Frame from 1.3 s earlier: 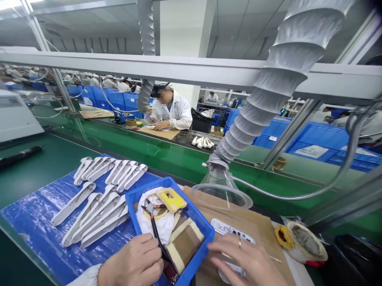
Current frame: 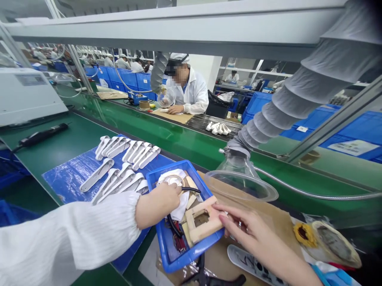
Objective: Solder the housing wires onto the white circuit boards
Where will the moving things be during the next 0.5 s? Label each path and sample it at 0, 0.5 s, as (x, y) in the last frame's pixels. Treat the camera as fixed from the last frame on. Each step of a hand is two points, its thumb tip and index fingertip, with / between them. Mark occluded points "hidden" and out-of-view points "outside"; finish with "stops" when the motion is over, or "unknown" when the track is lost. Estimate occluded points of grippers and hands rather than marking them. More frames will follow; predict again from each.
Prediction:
beige fixture block: (204, 219) (196, 223)
left hand: (171, 201)/(171, 205) (168, 196)/(166, 197)
right hand: (221, 216)/(212, 206) (211, 221)/(202, 208)

